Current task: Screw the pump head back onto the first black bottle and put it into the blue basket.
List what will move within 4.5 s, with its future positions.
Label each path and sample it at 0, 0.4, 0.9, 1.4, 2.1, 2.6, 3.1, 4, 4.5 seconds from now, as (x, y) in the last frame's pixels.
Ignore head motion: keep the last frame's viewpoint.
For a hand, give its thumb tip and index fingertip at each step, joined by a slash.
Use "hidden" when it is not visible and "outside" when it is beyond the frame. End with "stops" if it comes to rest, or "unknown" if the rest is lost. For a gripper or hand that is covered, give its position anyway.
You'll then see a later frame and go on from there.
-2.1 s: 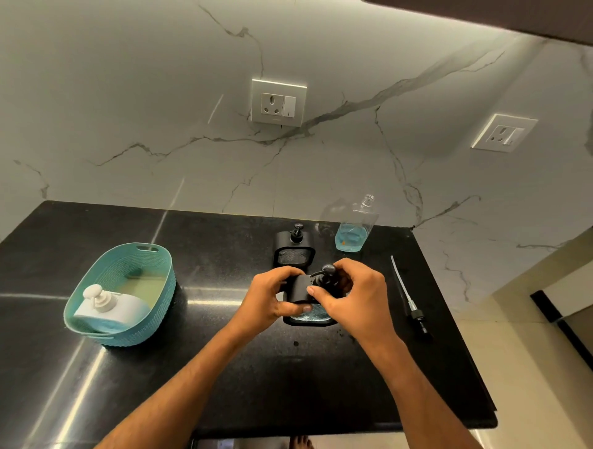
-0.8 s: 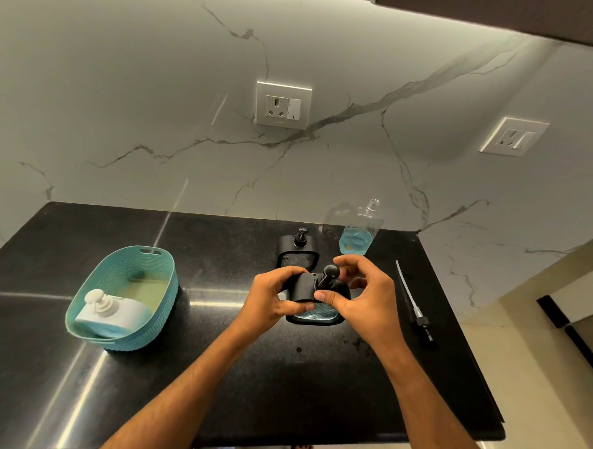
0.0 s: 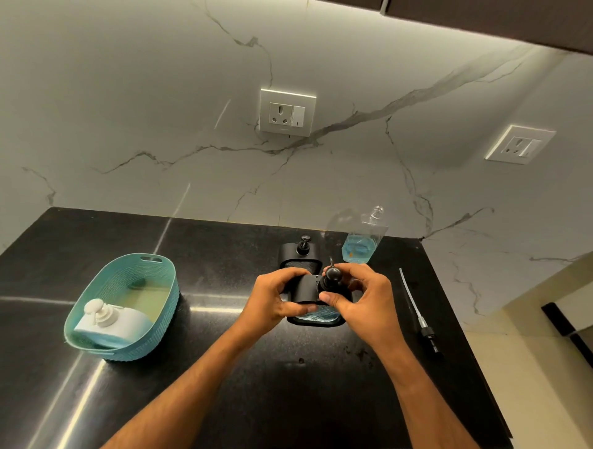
black soap bottle: (314, 301) (312, 295) (308, 290) (265, 280) (120, 267) (129, 287) (130, 293) (132, 296) (134, 297)
black pump head: (332, 277) (329, 271) (318, 268) (267, 255) (116, 235) (119, 266) (125, 278) (120, 284) (117, 282)
left hand: (317, 303)/(310, 274) (315, 297)/(310, 268) (305, 292)/(300, 264) (251, 280)/(252, 245) (101, 273)/(106, 231) (102, 297)/(119, 262) (107, 302)/(128, 279) (105, 299)/(125, 281) (102, 263)/(115, 250)
right hand: (320, 298)/(328, 271) (316, 292)/(321, 265) (314, 307)/(321, 258) (275, 292)/(273, 256) (134, 273)/(132, 241) (131, 301)/(137, 268) (135, 314)/(137, 288) (142, 310)/(134, 291) (143, 300)/(149, 274)

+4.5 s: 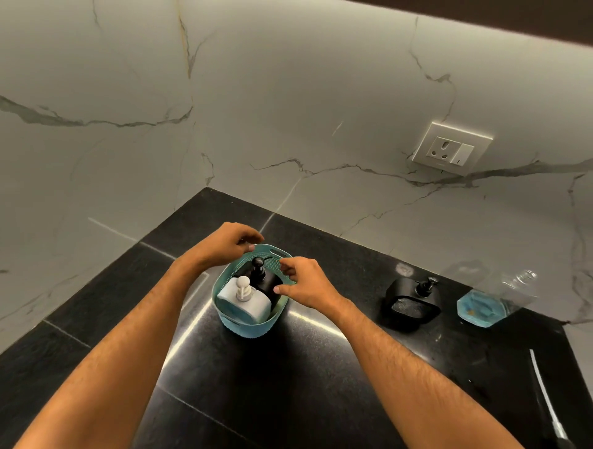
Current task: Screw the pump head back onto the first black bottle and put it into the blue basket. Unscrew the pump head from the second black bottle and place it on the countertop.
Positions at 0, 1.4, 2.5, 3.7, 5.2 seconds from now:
black soap bottle: (413, 301) (418, 300) (436, 336) (422, 340) (424, 330)
black pump head: (426, 286) (426, 285) (472, 325) (474, 335) (564, 331)
left hand: (250, 247)/(260, 238) (412, 313)/(407, 274) (440, 350)/(437, 325) (426, 354)/(428, 325) (412, 338)/(414, 313)
right hand: (273, 289)/(280, 267) (421, 316)/(441, 289) (438, 331)/(460, 325) (435, 334)/(464, 289) (504, 330)/(526, 317)

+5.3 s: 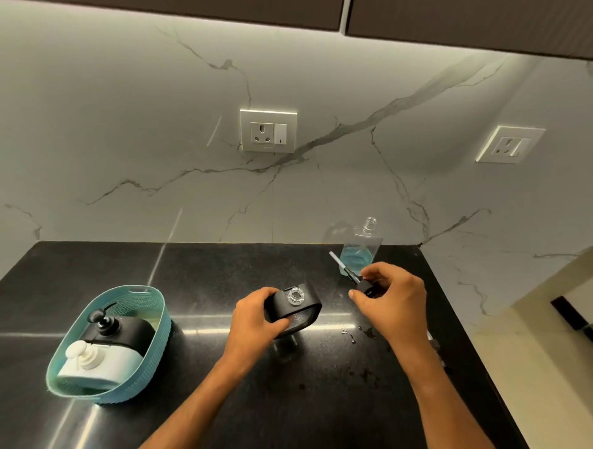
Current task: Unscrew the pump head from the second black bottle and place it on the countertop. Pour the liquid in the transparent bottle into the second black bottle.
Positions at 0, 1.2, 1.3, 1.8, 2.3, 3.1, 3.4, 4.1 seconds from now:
black soap bottle: (295, 310) (302, 320) (302, 319) (304, 305) (310, 280) (303, 279) (293, 281) (286, 299)
black pump head: (364, 284) (356, 346) (357, 345) (358, 355) stops
transparent bottle of blue liquid: (360, 247) (360, 247) (360, 247) (360, 247) (360, 247) (364, 257) (365, 258) (339, 282)
left hand: (289, 321)/(283, 297) (296, 331)/(291, 305) (296, 330)/(291, 303) (297, 316)/(292, 291) (305, 290)/(299, 266) (309, 291)/(290, 276) (308, 293)/(284, 291) (309, 309)/(278, 310)
right hand: (349, 294)/(361, 275) (338, 357)/(359, 336) (339, 355)/(359, 336) (351, 311)/(365, 299) (359, 261)/(380, 236) (353, 264)/(367, 248) (350, 265)/(369, 247) (335, 292)/(352, 263)

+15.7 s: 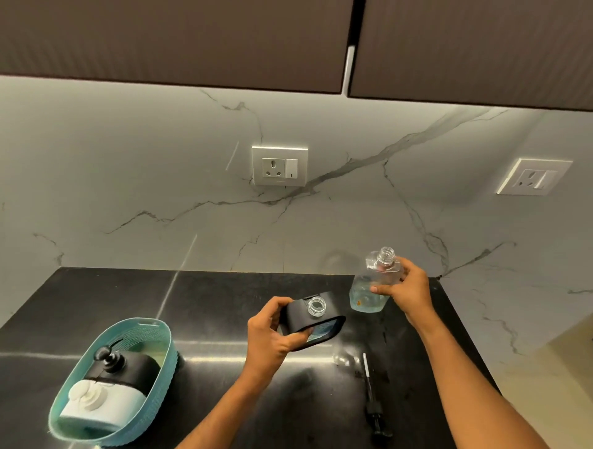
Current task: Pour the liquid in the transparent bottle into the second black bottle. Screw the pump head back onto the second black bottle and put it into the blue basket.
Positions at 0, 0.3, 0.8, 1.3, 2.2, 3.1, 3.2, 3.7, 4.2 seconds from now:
black soap bottle: (312, 321) (316, 311) (320, 306) (316, 314) (319, 321) (324, 347) (322, 352) (310, 363) (307, 372)
black pump head: (373, 405) (373, 405) (373, 405) (373, 405) (373, 405) (368, 388) (369, 387) (380, 345) (367, 366)
left hand: (310, 329)/(296, 307) (313, 318)/(299, 296) (313, 312)/(301, 289) (314, 318)/(298, 296) (316, 324)/(301, 300) (319, 352)/(304, 326) (317, 357)/(302, 330) (305, 371)/(290, 343) (306, 379)/(290, 350)
right hand: (369, 291)/(383, 261) (367, 288)/(380, 263) (364, 294)/(377, 265) (367, 318)/(391, 286) (385, 294)/(393, 270) (364, 404)/(374, 393) (367, 405)/(377, 398) (366, 362)/(386, 347) (354, 387)/(359, 357)

